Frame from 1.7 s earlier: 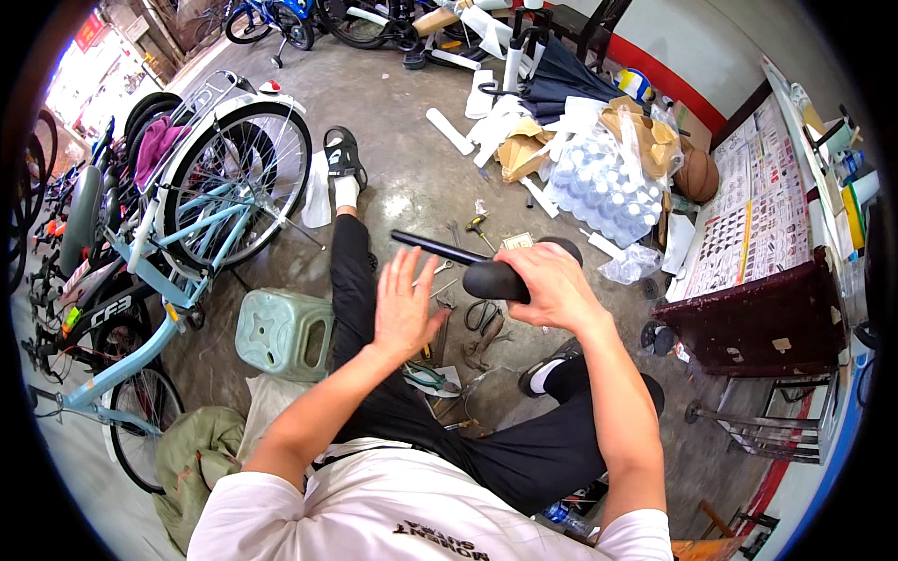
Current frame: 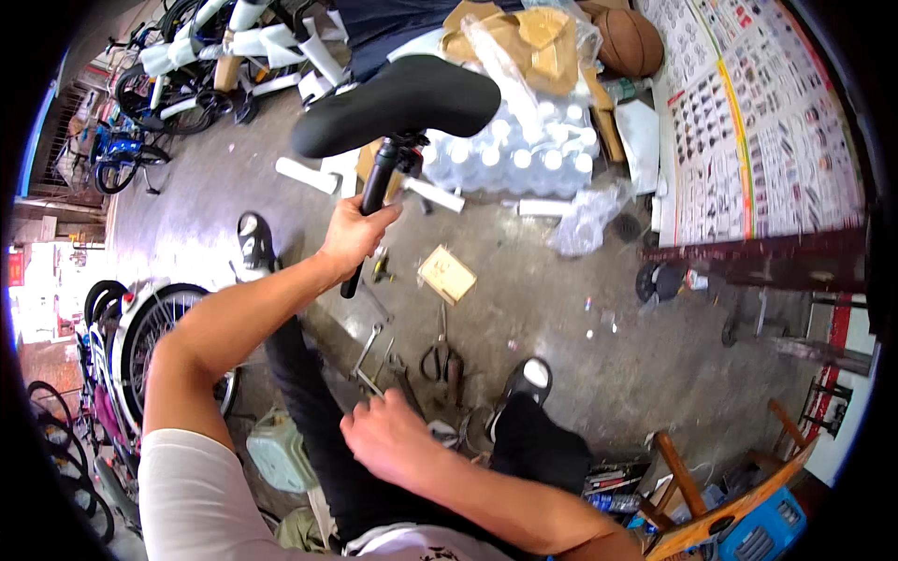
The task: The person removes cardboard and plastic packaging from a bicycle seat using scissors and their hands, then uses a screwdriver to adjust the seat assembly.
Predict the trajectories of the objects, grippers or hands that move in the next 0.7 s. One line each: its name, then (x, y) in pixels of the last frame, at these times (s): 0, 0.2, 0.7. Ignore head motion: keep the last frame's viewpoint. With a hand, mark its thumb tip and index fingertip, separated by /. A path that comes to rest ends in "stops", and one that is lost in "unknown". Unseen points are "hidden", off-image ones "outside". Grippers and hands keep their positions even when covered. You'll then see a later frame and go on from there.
black bicycle seat with seatpost: (397, 112) (399, 128) (214, 258)
left hand: (399, 208)/(384, 222) (378, 222)/(362, 234) (188, 345)/(197, 331)
right hand: (360, 439)/(364, 427) (368, 393)/(374, 371) (386, 389)/(383, 375)

